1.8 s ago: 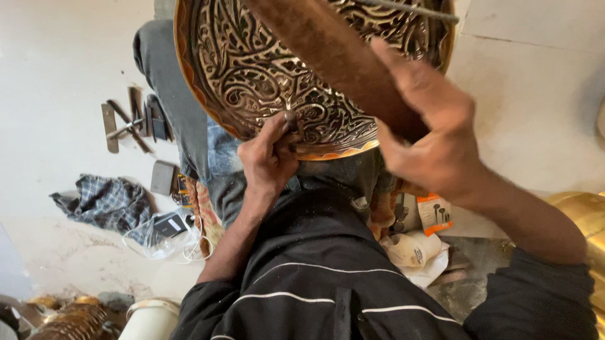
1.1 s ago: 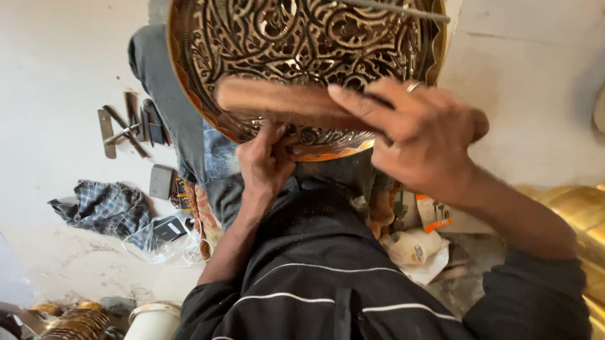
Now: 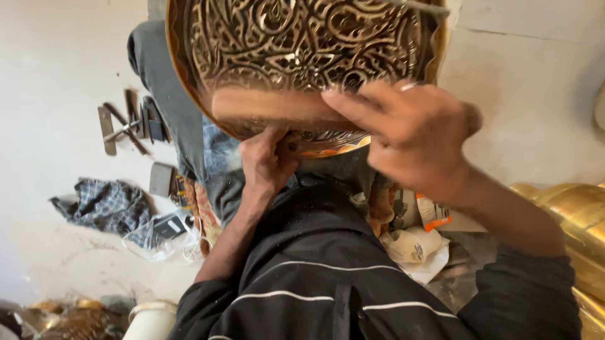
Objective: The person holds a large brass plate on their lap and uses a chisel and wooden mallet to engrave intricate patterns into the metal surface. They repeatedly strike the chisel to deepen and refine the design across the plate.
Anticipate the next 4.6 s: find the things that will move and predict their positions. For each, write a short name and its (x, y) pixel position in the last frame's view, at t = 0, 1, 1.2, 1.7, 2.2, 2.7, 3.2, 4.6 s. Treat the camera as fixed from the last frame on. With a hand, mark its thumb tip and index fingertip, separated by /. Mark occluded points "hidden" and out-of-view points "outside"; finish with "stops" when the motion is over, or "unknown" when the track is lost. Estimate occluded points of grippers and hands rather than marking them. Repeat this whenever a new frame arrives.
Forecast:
wooden mallet stick: (336, 110) (318, 97) (345, 115) (421, 147) (364, 172) (424, 163) (279, 129) (374, 184)
small dark metal chisel: (286, 142) (290, 126) (283, 137) (122, 107) (97, 121) (256, 122) (264, 143) (315, 151)
left hand: (287, 143)/(291, 124) (278, 139)/(286, 116) (285, 139)/(288, 123) (148, 106)/(119, 91) (116, 116)/(86, 106) (258, 140)/(254, 114) (261, 146)/(266, 121) (281, 144)/(333, 149)
right hand: (381, 130)/(331, 97) (362, 139)/(356, 93) (386, 131)/(342, 100) (378, 159)/(392, 152) (352, 157)/(343, 155) (365, 178)/(363, 183) (341, 172)/(310, 130) (355, 209)/(380, 193)

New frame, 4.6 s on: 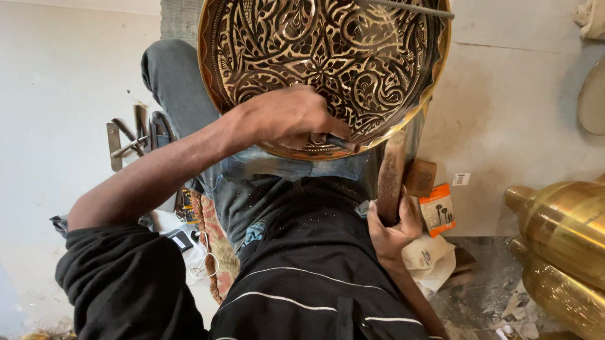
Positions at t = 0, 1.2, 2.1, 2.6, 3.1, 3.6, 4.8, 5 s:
wooden mallet stick: (391, 177) (461, 164) (362, 98) (436, 113) (385, 172) (394, 184) (470, 197) (459, 170)
small dark metal chisel: (338, 142) (274, 104) (308, 117) (337, 117) (351, 139) (349, 149) (290, 104) (325, 112)
left hand: (306, 137)/(356, 139) (292, 118)/(284, 95) (298, 132)/(308, 109) (302, 129)/(337, 103) (333, 120)/(364, 130) (343, 126)/(360, 141) (310, 120)/(298, 93) (328, 127)/(331, 102)
right hand: (373, 203)/(398, 184) (396, 178)/(408, 169) (408, 137)/(423, 117) (423, 144)/(446, 144) (376, 191)/(388, 184) (376, 175)/(392, 177) (375, 166)/(396, 166) (379, 169)/(392, 167)

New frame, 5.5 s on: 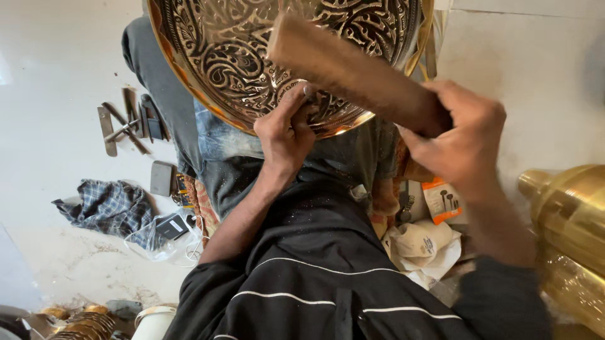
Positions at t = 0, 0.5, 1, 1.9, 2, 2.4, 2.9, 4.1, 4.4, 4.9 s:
wooden mallet stick: (369, 83) (404, 107) (400, 163) (405, 113) (393, 103) (360, 86) (377, 93) (402, 185) (412, 174) (418, 104)
small dark metal chisel: (307, 97) (309, 114) (343, 125) (308, 96) (278, 85) (290, 93) (289, 116) (346, 131) (351, 122) (310, 102)
left hand: (294, 108)/(307, 85) (310, 109)/(327, 94) (328, 124)/(363, 121) (295, 106)/(310, 80) (286, 107)/(283, 70) (284, 109)/(286, 77) (288, 115)/(294, 85) (330, 118)/(367, 134) (323, 110)/(361, 105) (301, 105)/(300, 81)
right hand: (401, 117)/(419, 97) (434, 141)/(451, 122) (381, 179)/(393, 176) (433, 150)/(454, 142) (407, 136)/(427, 124) (378, 131)/(394, 82) (421, 121)/(378, 84) (377, 192)/(398, 180) (395, 176)/(412, 164) (460, 147)/(441, 96)

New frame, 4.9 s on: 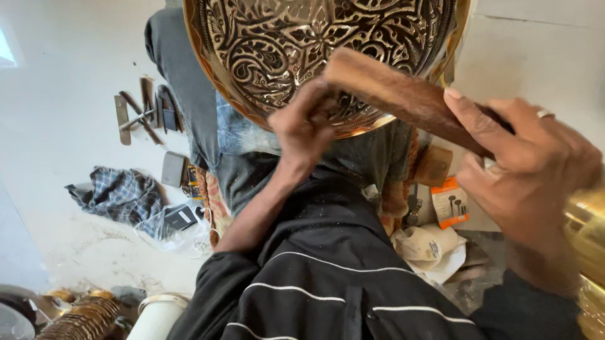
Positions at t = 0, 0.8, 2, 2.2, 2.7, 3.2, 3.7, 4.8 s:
wooden mallet stick: (435, 109) (427, 134) (476, 169) (427, 134) (451, 128) (513, 155) (532, 150) (528, 136)
small dark metal chisel: (326, 102) (373, 96) (379, 103) (379, 101) (375, 102) (375, 101) (372, 98) (368, 102)
left hand: (316, 105)/(317, 81) (336, 95)/(384, 77) (345, 105)/(391, 90) (344, 101)/(393, 89) (338, 100)/(383, 85) (356, 110)/(389, 87) (332, 100)/(382, 83) (338, 111)/(374, 87)
right hand: (474, 154)/(459, 102) (394, 163)/(404, 158) (433, 156)/(441, 167) (422, 158)/(433, 160) (451, 144)/(460, 144) (451, 141)/(460, 143) (449, 138)/(468, 145) (447, 134)/(467, 137)

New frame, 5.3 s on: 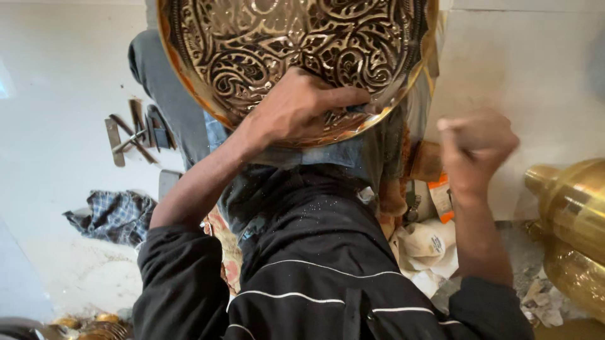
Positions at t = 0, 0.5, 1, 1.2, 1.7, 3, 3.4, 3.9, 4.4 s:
wooden mallet stick: (477, 130) (515, 142) (446, 144) (421, 161) (423, 104) (405, 155) (429, 182) (407, 173) (503, 112)
small dark metal chisel: (359, 108) (359, 109) (337, 73) (342, 75) (344, 83) (365, 122) (365, 128) (364, 131) (362, 93)
left hand: (352, 121)/(372, 96) (338, 119)/(369, 91) (316, 87)/(345, 51) (327, 83)/(349, 52) (311, 95)/(345, 70) (343, 103)/(377, 114) (349, 107)/(378, 126) (344, 110)/(382, 123) (331, 103)/(358, 73)
right hand: (444, 124)/(442, 132) (441, 124)/(457, 133) (398, 150)/(411, 155) (356, 165)/(368, 165) (389, 140)/(404, 139) (397, 163)/(407, 160) (387, 157)/(398, 161) (386, 147)/(396, 150) (442, 127)/(474, 118)

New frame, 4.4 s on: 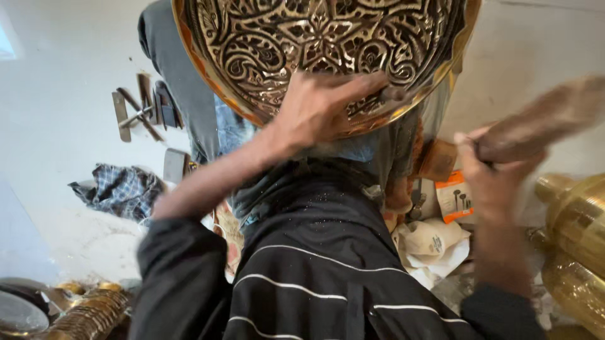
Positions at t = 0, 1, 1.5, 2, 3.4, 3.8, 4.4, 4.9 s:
wooden mallet stick: (534, 126) (438, 109) (461, 106) (465, 113) (455, 109) (535, 168) (450, 134) (457, 137)
small dark metal chisel: (386, 93) (371, 84) (356, 87) (389, 88) (386, 94) (385, 97) (385, 102) (383, 102)
left hand: (351, 101)/(384, 73) (331, 89)/(375, 66) (331, 82)/(373, 69) (343, 92)/(400, 75) (343, 95)/(395, 77) (341, 94)/(400, 77) (333, 99)/(391, 87) (334, 94)/(390, 86)
right hand: (465, 134)/(502, 129) (416, 141)/(440, 145) (489, 124)/(500, 119) (463, 140)/(497, 124) (461, 130)/(472, 131) (458, 126)/(465, 134) (448, 143)/(463, 143) (442, 145)/(458, 139)

